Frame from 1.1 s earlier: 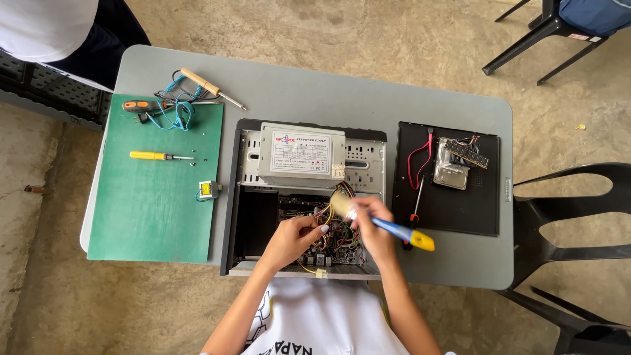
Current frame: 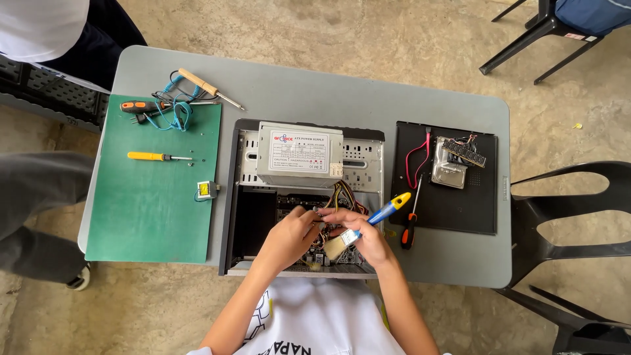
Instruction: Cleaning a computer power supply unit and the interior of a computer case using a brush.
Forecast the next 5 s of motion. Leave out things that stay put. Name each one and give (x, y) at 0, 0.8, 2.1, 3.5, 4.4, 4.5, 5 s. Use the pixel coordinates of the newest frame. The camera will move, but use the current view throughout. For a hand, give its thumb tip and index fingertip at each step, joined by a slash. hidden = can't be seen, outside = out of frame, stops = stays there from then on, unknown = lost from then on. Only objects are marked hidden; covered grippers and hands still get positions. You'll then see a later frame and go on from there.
blue and yellow paintbrush: (369, 223) (368, 226) (370, 233) (375, 222) (375, 259) (391, 256) (378, 276)
bundle of multicolored power supply wires: (335, 210) (321, 220) (331, 223) (325, 222) (337, 225) stops
left hand: (315, 223)/(316, 221) (333, 348)/(349, 329) (322, 222)/(322, 222) (310, 226)/(311, 207) (336, 222)/(322, 236) (333, 219)/(323, 235) (336, 218)/(328, 234)
right hand: (346, 223)/(327, 218) (346, 227)/(326, 217) (347, 219)/(340, 217) (342, 211)/(345, 207) (355, 252)/(355, 253) (362, 248)/(361, 251) (347, 253)/(353, 254)

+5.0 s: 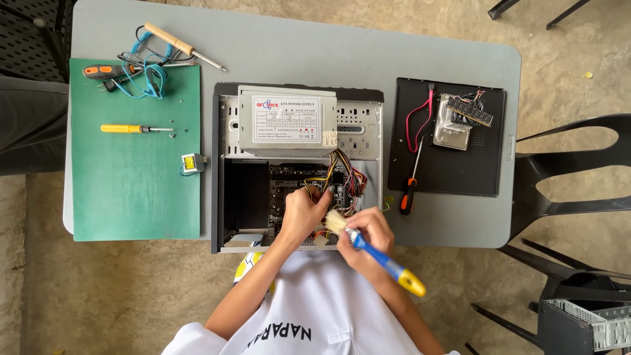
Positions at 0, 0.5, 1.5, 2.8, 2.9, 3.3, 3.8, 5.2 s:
blue and yellow paintbrush: (374, 252) (354, 256) (352, 229) (346, 228) (370, 223) (354, 209) (369, 201) (347, 213)
bundle of multicolored power supply wires: (331, 195) (333, 195) (316, 191) (310, 201) stops
left hand: (329, 190)/(320, 207) (328, 192)/(318, 208) (310, 177)/(307, 185) (290, 228)/(311, 175) (291, 228)/(314, 174) (293, 224)/(315, 177) (289, 220)/(308, 173) (291, 218)/(310, 172)
right hand: (341, 230)/(347, 231) (336, 240)/(339, 246) (320, 229)/(322, 222) (327, 207)/(326, 202) (344, 200)/(344, 197) (325, 207)/(323, 201) (340, 187)/(342, 181) (316, 213)/(315, 208)

